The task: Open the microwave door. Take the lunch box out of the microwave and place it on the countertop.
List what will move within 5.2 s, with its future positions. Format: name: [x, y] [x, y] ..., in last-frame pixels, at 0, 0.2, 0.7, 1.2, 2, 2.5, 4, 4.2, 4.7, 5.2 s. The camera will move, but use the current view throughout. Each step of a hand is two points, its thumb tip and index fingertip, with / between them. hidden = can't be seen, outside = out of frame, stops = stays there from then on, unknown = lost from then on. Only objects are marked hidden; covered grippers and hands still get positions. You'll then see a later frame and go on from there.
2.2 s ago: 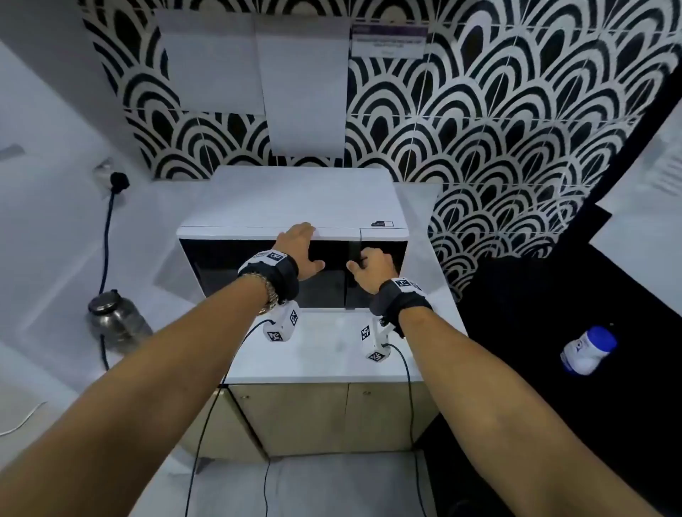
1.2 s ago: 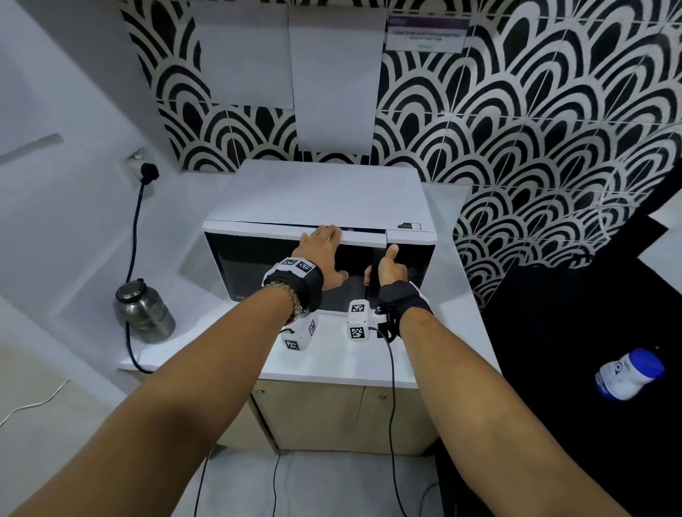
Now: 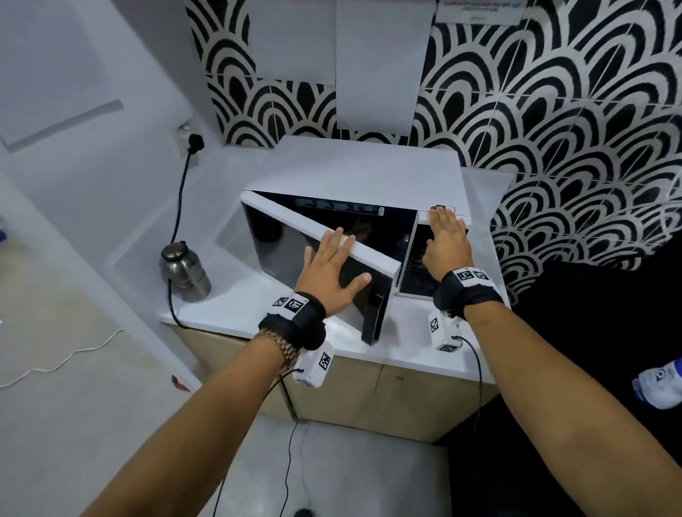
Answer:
white microwave door with black glass: [313, 262] [302, 272] [281, 283] [245, 282] [213, 294] [207, 296] stops
beige lunch box with brown lid: hidden [343, 233] [343, 233] [343, 233] [343, 233] [343, 233] [340, 251] [352, 269] [408, 324] [466, 327]
left hand: [368, 274]/[353, 235] [363, 293]/[340, 253] [320, 353]/[298, 307] [279, 348]/[244, 303] [275, 330]/[241, 279] [336, 259]/[314, 239] [324, 235]/[319, 236] [336, 260]/[330, 255] [392, 324]/[382, 318] [454, 355]/[438, 333]
right hand: [433, 246]/[435, 211] [432, 246]/[435, 211] [429, 245]/[437, 212] [428, 245]/[435, 214] [421, 251]/[438, 214] [411, 245]/[425, 215] [352, 263]/[368, 249] [365, 288]/[380, 270] [430, 346]/[438, 324] [491, 334]/[500, 312]

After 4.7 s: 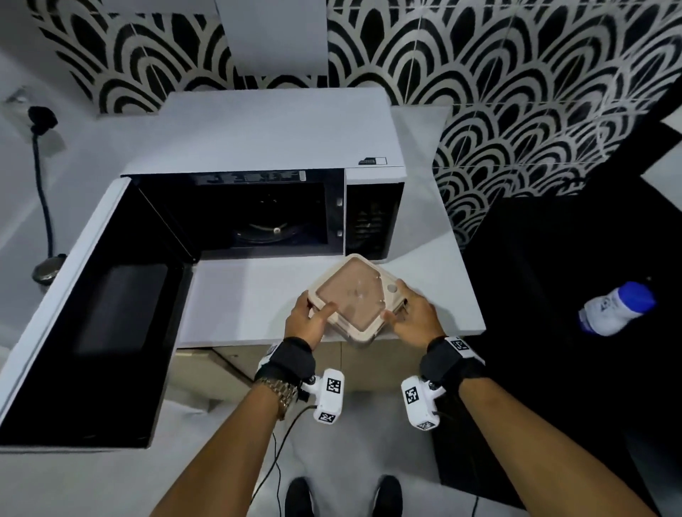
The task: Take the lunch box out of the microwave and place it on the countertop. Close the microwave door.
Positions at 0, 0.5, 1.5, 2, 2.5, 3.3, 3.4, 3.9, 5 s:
white microwave door with black glass: [101, 314] [101, 314] [101, 314] [101, 314] [101, 314] [134, 305] [144, 302] [212, 275] [246, 224]
beige lunch box with brown lid: [356, 296] [416, 287] [426, 276] [427, 277] [433, 277] stops
left hand: [336, 305]/[327, 298] [406, 323]/[389, 300] [419, 309]/[397, 287] [394, 295]/[367, 256] [233, 316]/[234, 301] [73, 416]/[68, 392] [101, 408]/[94, 380] [236, 333]/[251, 302] [336, 233]/[328, 179]
right hand: [382, 316]/[388, 290] [442, 289]/[449, 263] [454, 278]/[461, 255] [410, 271]/[426, 239] [258, 297]/[253, 279] [145, 378]/[139, 375] [160, 373]/[155, 371] [289, 302]/[298, 320] unknown

